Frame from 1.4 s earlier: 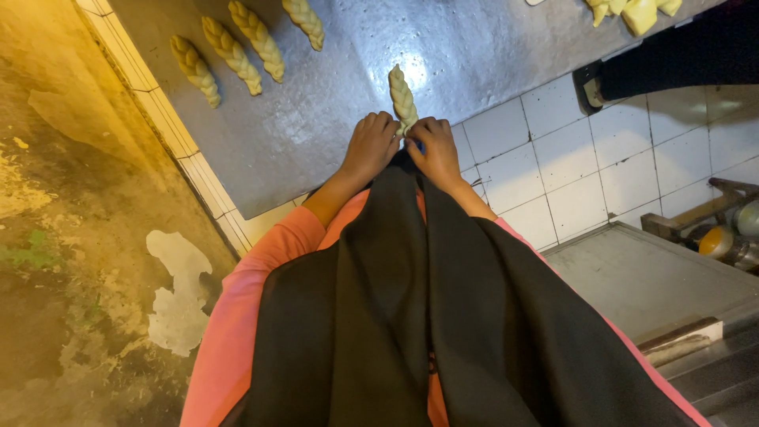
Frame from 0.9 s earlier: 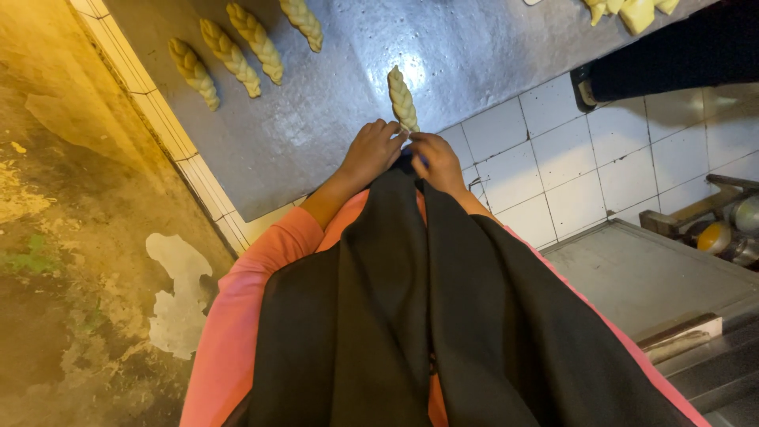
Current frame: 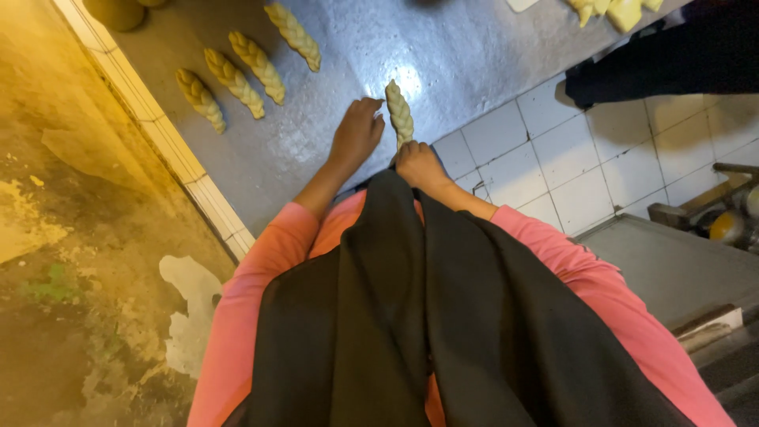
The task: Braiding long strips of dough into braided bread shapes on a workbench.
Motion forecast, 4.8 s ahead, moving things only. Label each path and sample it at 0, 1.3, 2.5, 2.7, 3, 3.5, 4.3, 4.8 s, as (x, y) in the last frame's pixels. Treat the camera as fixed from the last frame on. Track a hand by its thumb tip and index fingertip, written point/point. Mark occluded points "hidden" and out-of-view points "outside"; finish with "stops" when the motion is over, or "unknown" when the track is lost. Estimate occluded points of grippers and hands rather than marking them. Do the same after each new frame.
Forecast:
braided dough loaf: (400, 114) (233, 83) stops
dough piece / thin strand: hidden outside (405, 112) hidden hidden hidden (352, 124) (359, 137)
left hand: (385, 123)/(385, 111) (273, 11)/outside (275, 106)/(245, 76) (270, 120)/(242, 88) (308, 168)/(303, 134) (361, 125)/(349, 88) (351, 116)/(339, 84) (355, 117)/(348, 81)
right hand: (403, 161)/(405, 154) (357, 43)/(357, 18) (419, 118)/(403, 90) (369, 123)/(370, 84) (310, 95)/(320, 47) (324, 144)/(318, 98) (345, 161)/(343, 104) (347, 149)/(349, 93)

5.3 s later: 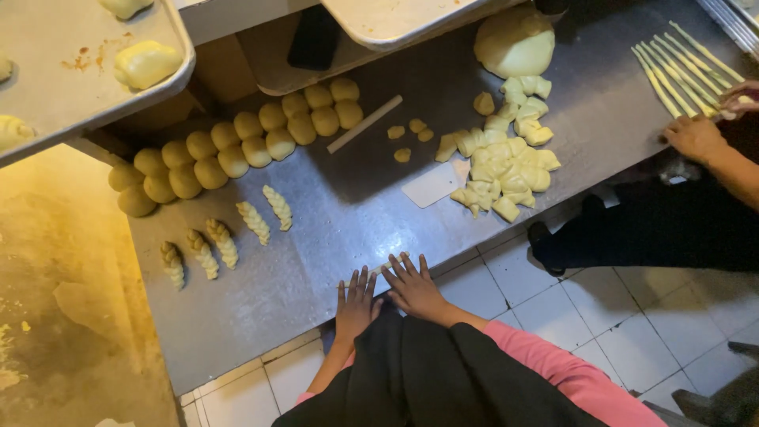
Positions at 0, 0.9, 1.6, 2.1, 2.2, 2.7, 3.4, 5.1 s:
dough piece / thin strand: (379, 270) hidden (382, 254) (384, 262) (382, 263) (375, 251) (348, 245) (335, 252)
left hand: (381, 299)/(373, 272) (373, 230)/(365, 208) (380, 265)/(376, 241) (379, 287)/(373, 262) (378, 273)/(373, 249) (375, 279)/(370, 257) (344, 269)/(338, 265) unknown
right hand: (390, 294)/(383, 267) (372, 232)/(375, 209) (386, 257)/(384, 232) (380, 288)/(379, 259) (379, 275)/(380, 246) (394, 267)/(385, 245) (361, 221)/(358, 218) (358, 220)/(365, 194)

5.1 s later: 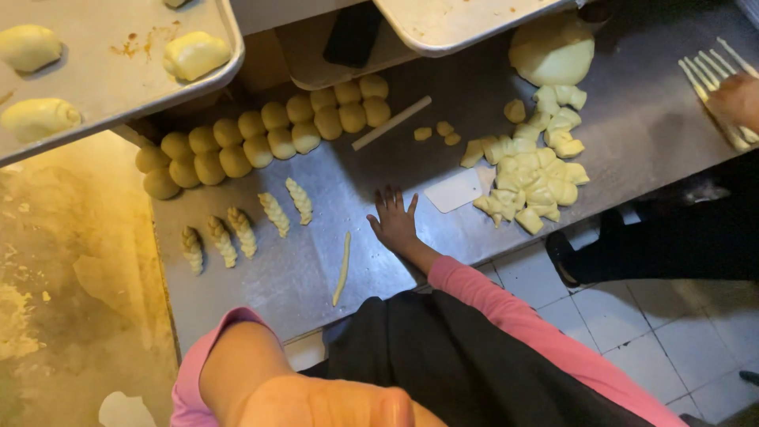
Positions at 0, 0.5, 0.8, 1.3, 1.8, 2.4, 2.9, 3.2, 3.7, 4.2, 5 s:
right hand: (367, 216)/(377, 190) (391, 281)/(392, 251) (387, 275)/(390, 241) (366, 211)/(381, 180) (378, 284)/(382, 244) (374, 238)/(384, 196) (396, 277)/(400, 239) (404, 275)/(403, 247) (397, 271)/(403, 242) (392, 225)/(403, 201) (395, 222)/(397, 199)

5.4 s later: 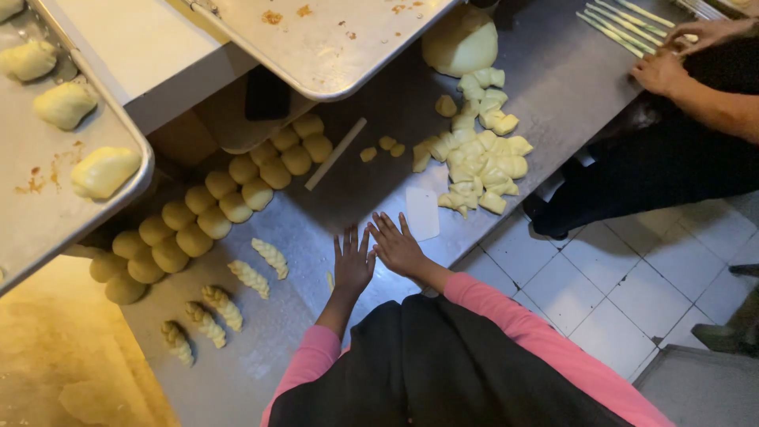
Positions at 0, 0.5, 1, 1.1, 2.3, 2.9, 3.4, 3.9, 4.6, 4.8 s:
dough piece / thin strand: hidden (381, 267) (381, 278) (379, 281) hidden hidden (383, 274) (395, 278) stops
left hand: (374, 251)/(366, 226) (380, 283)/(375, 259) (390, 307)/(378, 284) (390, 306)/(377, 284) (375, 265)/(368, 243) (376, 261)/(375, 240) (386, 294)/(388, 271) (381, 297)/(380, 273) (384, 288)/(380, 284) (378, 286)/(377, 279)
right hand: (374, 247)/(370, 223) (390, 284)/(381, 257) (399, 301)/(389, 273) (398, 301)/(390, 272) (373, 254)/(374, 229) (377, 251)/(375, 224) (399, 282)/(389, 262) (411, 281)/(409, 272) (412, 279)/(413, 274) (413, 284)/(413, 278)

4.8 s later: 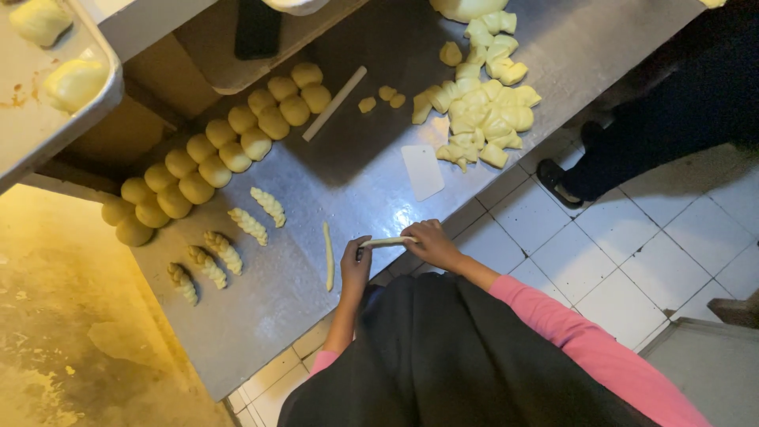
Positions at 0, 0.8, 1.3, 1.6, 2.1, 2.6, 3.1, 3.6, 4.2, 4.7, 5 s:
dough piece / thin strand: (387, 242) (416, 246) (451, 307) (448, 315) (452, 302) (420, 229) (361, 214) (355, 209) (355, 220) stops
small dough lump: (397, 101) (397, 101) (397, 101) (397, 101) (397, 101) (397, 101) (397, 101) (397, 101) (397, 101) (404, 99) (423, 85)
left hand: (370, 246)/(369, 239) (405, 252)/(399, 254) (436, 306)/(431, 296) (429, 304)/(432, 300) (441, 295)/(442, 289) (408, 228)/(414, 220) (351, 213)/(349, 210) (348, 209)/(344, 205) (363, 245)/(350, 224) (347, 216)/(351, 215) (403, 236)/(394, 237)
right hand: (403, 243)/(403, 238) (431, 246)/(428, 239) (469, 309)/(470, 305) (464, 317)/(461, 318) (467, 306)/(466, 307) (449, 239)/(444, 233) (394, 234)/(394, 229) (384, 246)/(388, 240) (385, 145)/(379, 132) (408, 113)/(408, 92) (427, 94)/(425, 84)

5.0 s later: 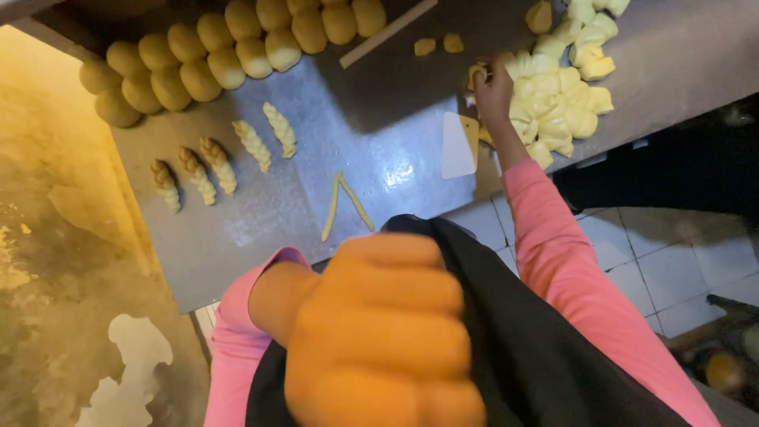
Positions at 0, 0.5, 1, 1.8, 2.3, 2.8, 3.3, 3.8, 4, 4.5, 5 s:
small dough lump: (479, 74) (496, 133) (470, 156) (366, 142) (366, 142) (366, 142) (405, 131) (438, 182) (429, 183) (409, 186) (391, 188)
white plastic dough scraper: (460, 145) (460, 145) (460, 145) (448, 153) (436, 171) (439, 66) stops
left hand: (430, 394)/(413, 368) (400, 383)/(390, 382) (471, 382)/(438, 367) (383, 255)/(380, 236) (384, 249)/(391, 237) (397, 259)/(398, 252) (384, 256)/(384, 246) (380, 248)/(391, 237) (371, 255)/(379, 244) (360, 252)/(366, 235) (423, 205)/(424, 178)
right hand: (476, 78)/(479, 66) (495, 136)/(495, 129) (485, 147)/(466, 145) (438, 160)/(457, 122) (425, 157)/(434, 143) (388, 128)/(396, 104) (407, 120)/(401, 120) (426, 172)/(421, 158) (380, 202)/(376, 171) (352, 141)/(365, 105) (389, 223)/(394, 186)

